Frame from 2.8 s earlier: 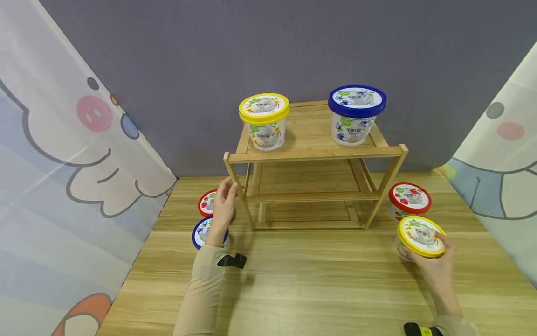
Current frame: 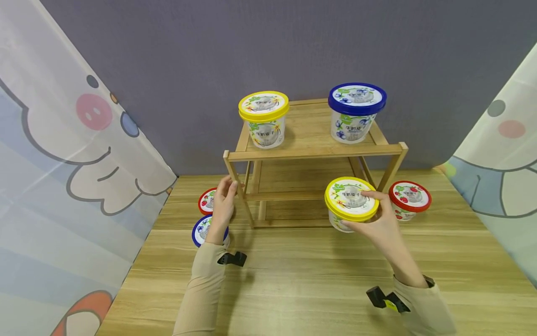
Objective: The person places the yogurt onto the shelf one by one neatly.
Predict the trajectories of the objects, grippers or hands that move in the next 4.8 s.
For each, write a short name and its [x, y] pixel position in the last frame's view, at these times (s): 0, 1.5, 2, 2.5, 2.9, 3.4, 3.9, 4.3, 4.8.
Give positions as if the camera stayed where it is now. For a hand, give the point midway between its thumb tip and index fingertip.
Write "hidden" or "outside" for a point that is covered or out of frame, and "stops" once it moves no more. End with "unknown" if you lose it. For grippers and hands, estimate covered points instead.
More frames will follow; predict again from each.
yellow-lidded yogurt tub: [350, 204] [288, 185] [280, 180] [274, 176] [271, 174] stops
right hand: [356, 209] [289, 184] [280, 174] [273, 164] [270, 163] stops

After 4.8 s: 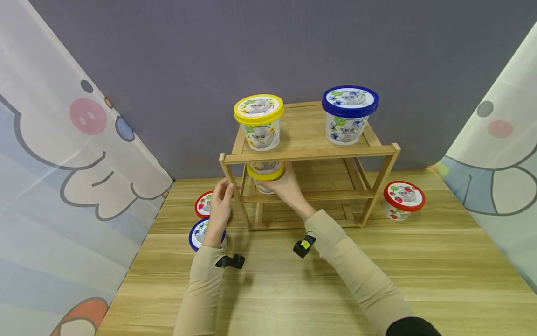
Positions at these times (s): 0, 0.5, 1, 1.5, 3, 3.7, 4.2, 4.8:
right hand: [265, 164] [266, 168] [276, 172] [283, 180] [342, 208] [378, 216] [399, 212] [414, 207]

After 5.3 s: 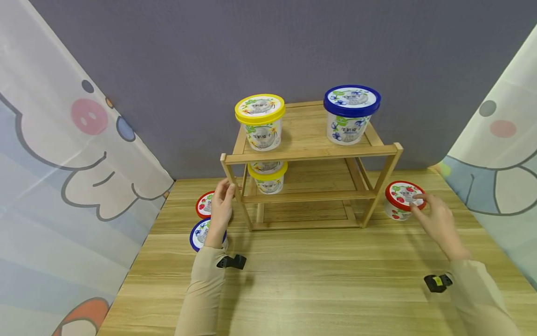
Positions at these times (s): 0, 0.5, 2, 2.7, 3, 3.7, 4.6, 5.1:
right hand: [422, 203] [421, 198] [412, 199] [413, 200] [412, 198] [411, 198] [408, 200] [410, 203]

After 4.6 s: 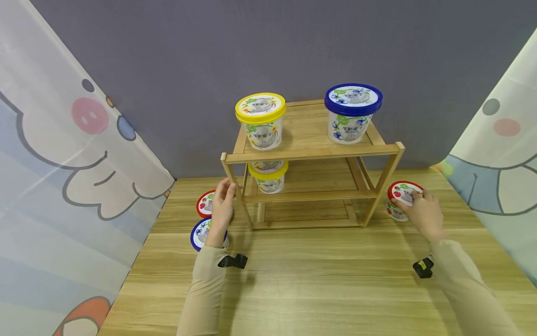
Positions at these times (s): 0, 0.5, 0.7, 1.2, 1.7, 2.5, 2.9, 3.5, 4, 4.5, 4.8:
red-lidded yogurt tub: [404, 201] [404, 200] [404, 201] [404, 201] [405, 200] [405, 200] [405, 200] [410, 196] [417, 193] [427, 194] [428, 195]
right hand: [409, 200] [411, 202] [412, 202] [417, 198] [420, 199] [418, 199] [418, 199] [423, 194] [432, 191] [443, 191] [445, 194]

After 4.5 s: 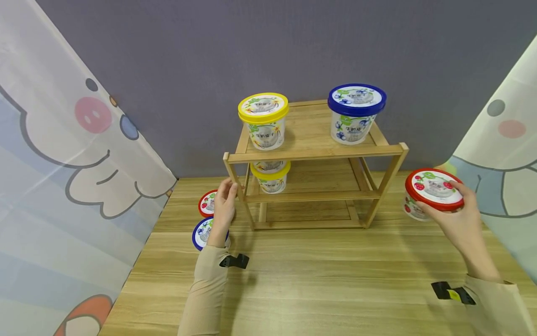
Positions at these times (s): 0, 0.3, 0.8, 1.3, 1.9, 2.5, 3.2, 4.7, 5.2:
red-lidded yogurt tub: [430, 195] [432, 197] [418, 199] [389, 200] [363, 191] [348, 181] [343, 174] stops
right hand: [448, 192] [449, 196] [433, 199] [403, 200] [374, 190] [358, 176] [351, 158] [350, 157] [355, 158]

